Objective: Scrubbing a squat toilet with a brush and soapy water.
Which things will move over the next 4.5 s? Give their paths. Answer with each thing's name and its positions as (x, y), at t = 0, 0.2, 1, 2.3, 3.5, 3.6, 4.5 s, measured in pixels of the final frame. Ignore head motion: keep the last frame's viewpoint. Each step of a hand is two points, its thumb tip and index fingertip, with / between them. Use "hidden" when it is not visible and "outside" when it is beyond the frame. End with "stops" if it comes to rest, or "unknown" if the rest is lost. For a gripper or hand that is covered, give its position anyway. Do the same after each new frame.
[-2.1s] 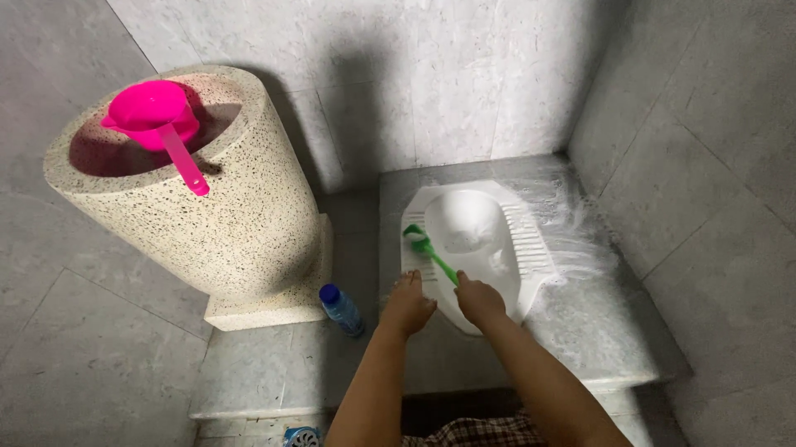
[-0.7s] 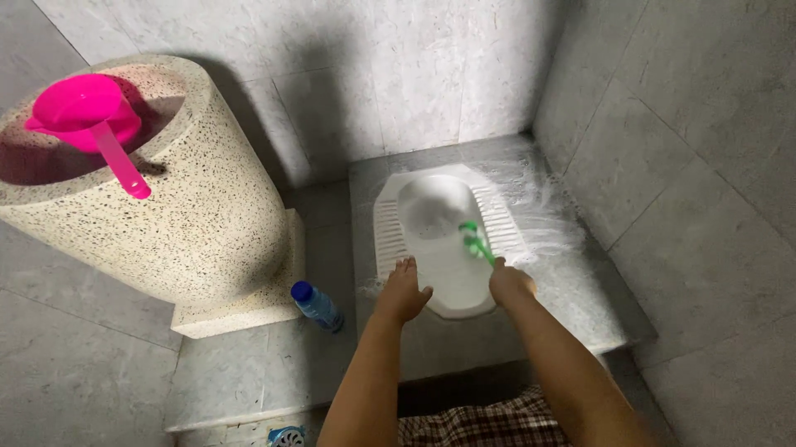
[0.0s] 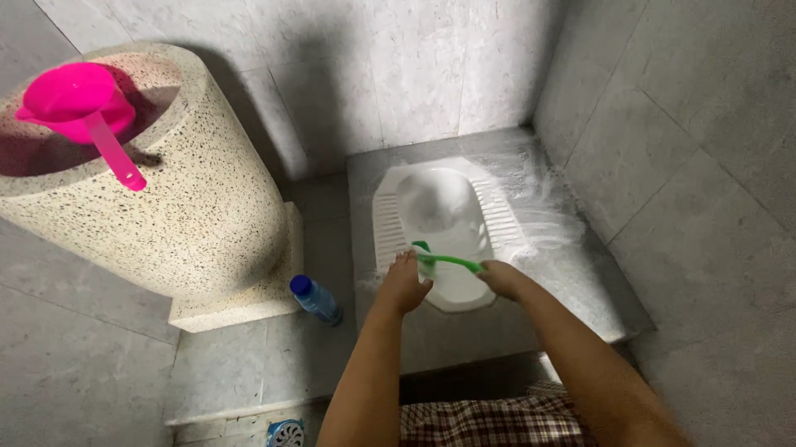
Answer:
green toilet brush: (450, 260) (478, 253) (490, 271) (476, 214) (424, 202) (424, 202) (431, 212)
right hand: (476, 274)/(478, 275) (493, 264)/(496, 283) (521, 282)/(521, 286) (493, 234)/(492, 224) (443, 225)/(443, 232) (441, 224)/(444, 231) (440, 230)/(443, 241)

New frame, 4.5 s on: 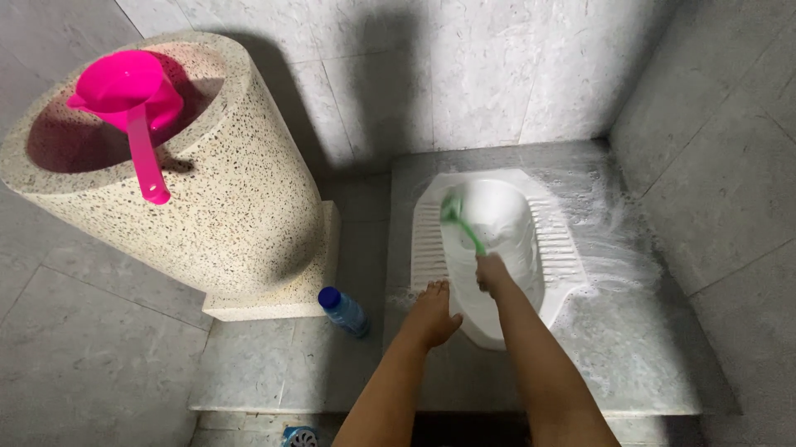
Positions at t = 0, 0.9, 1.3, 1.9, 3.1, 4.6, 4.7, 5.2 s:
green toilet brush: (466, 230) (464, 238) (464, 228) (523, 260) (482, 260) (499, 316) (522, 316) (540, 296)
left hand: (460, 317)/(444, 280) (462, 314)/(446, 278) (460, 315)/(443, 279) (458, 315)/(442, 278) (446, 306)/(430, 270) (484, 321)/(462, 277) (478, 320)/(459, 279) (477, 320)/(460, 279)
right hand: (475, 251)/(477, 263) (478, 261)/(478, 269) (480, 256)/(481, 263) (541, 276)/(547, 278) (512, 274)/(515, 266) (529, 333)/(527, 323) (547, 333)/(546, 329) (577, 324)/(562, 313)

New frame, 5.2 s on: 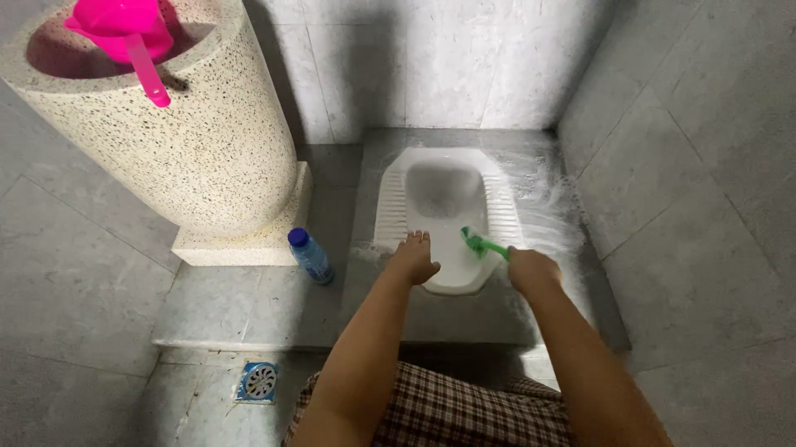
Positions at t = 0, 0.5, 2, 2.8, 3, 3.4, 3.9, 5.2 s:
green toilet brush: (490, 246) (448, 252) (440, 251) (502, 250) (502, 257) (508, 254) (530, 256) (528, 221)
left hand: (435, 264)/(423, 230) (401, 245)/(404, 223) (410, 246)/(405, 222) (437, 254)/(428, 227) (436, 252)/(427, 226) (437, 256)/(427, 229) (465, 258)/(456, 229) (429, 260)/(420, 228)
right hand: (518, 269)/(508, 262) (471, 274)/(469, 254) (463, 271)/(463, 253) (529, 272)/(525, 248) (530, 284)/(520, 265) (544, 277)/(538, 257) (559, 295)/(564, 280) (541, 257)/(552, 255)

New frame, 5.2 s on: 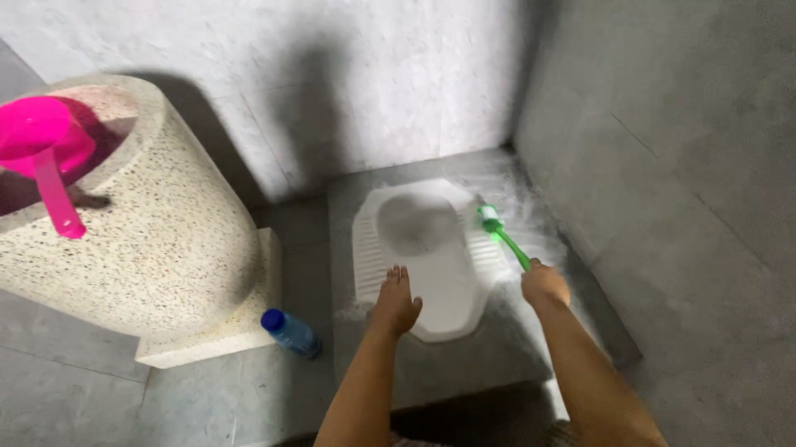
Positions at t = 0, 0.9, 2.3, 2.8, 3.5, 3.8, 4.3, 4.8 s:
green toilet brush: (506, 238) (397, 207) (403, 226) (458, 253) (451, 247) (418, 249) (429, 250) (420, 249)
left hand: (417, 299)/(401, 268) (391, 282)/(369, 256) (374, 288)/(371, 260) (385, 284)/(378, 259) (388, 294)/(388, 267) (389, 291)/(389, 266) (402, 300)/(387, 270) (411, 303)/(393, 272)
right hand: (527, 272)/(537, 267) (418, 231)/(422, 222) (397, 246)/(398, 242) (479, 273)/(485, 274) (464, 256)/(471, 258) (444, 268)/(449, 259) (450, 264)/(455, 260) (434, 269)/(441, 266)

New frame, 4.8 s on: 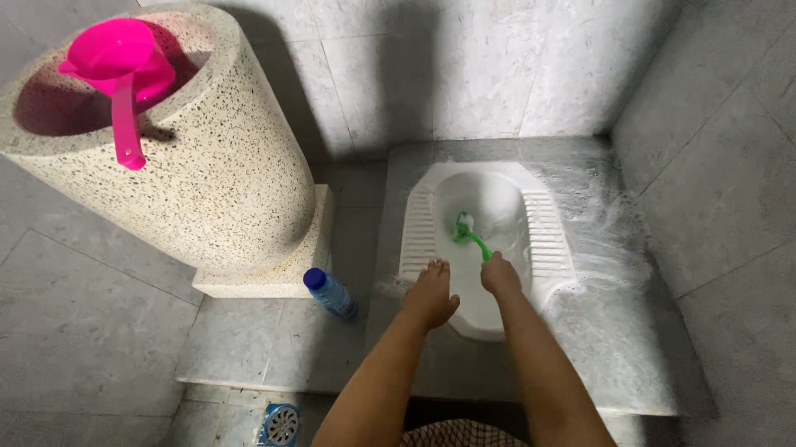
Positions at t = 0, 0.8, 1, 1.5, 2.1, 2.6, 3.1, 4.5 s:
green toilet brush: (475, 238) (466, 228) (471, 215) (506, 211) (510, 217) (516, 238) (522, 248) (493, 304)
left hand: (456, 297)/(442, 259) (449, 298)/(438, 262) (450, 298)/(440, 264) (448, 295)/(436, 260) (449, 297)/(437, 262) (444, 292)/(431, 258) (423, 275)/(408, 246) (459, 292)/(445, 253)
right hand: (485, 263)/(494, 260) (473, 250)/(478, 257) (481, 236)/(477, 244) (529, 253)/(517, 242) (532, 254)/(527, 236) (533, 262)/(533, 258) (533, 271)/(539, 273) (515, 328)/(512, 306)

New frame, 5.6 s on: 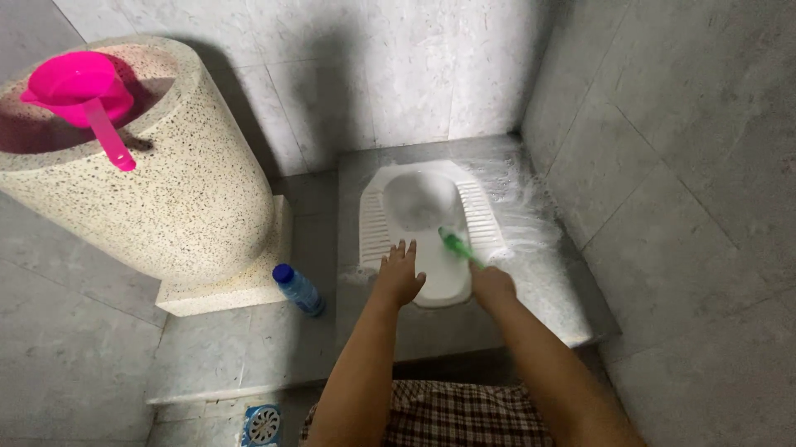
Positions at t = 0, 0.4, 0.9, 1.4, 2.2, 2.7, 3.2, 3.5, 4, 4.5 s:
green toilet brush: (463, 250) (466, 239) (457, 252) (429, 248) (464, 238) (460, 234) (437, 233) (431, 236) (416, 219) (439, 242)
left hand: (423, 274)/(411, 240) (420, 272)/(409, 239) (423, 268)/(409, 238) (419, 270)/(405, 240) (416, 270)/(406, 240) (408, 272)/(398, 243) (403, 276)/(391, 248) (400, 273)/(389, 245) (393, 275)/(381, 246) (402, 272)/(391, 243)
right hand: (485, 284)/(473, 257) (493, 276)/(470, 254) (481, 272)/(471, 251) (459, 273)/(454, 254) (482, 267)/(477, 248) (472, 255)/(472, 241) (447, 246)/(454, 236) (437, 257)/(439, 249) (428, 245)/(434, 236) (468, 253)/(455, 237)

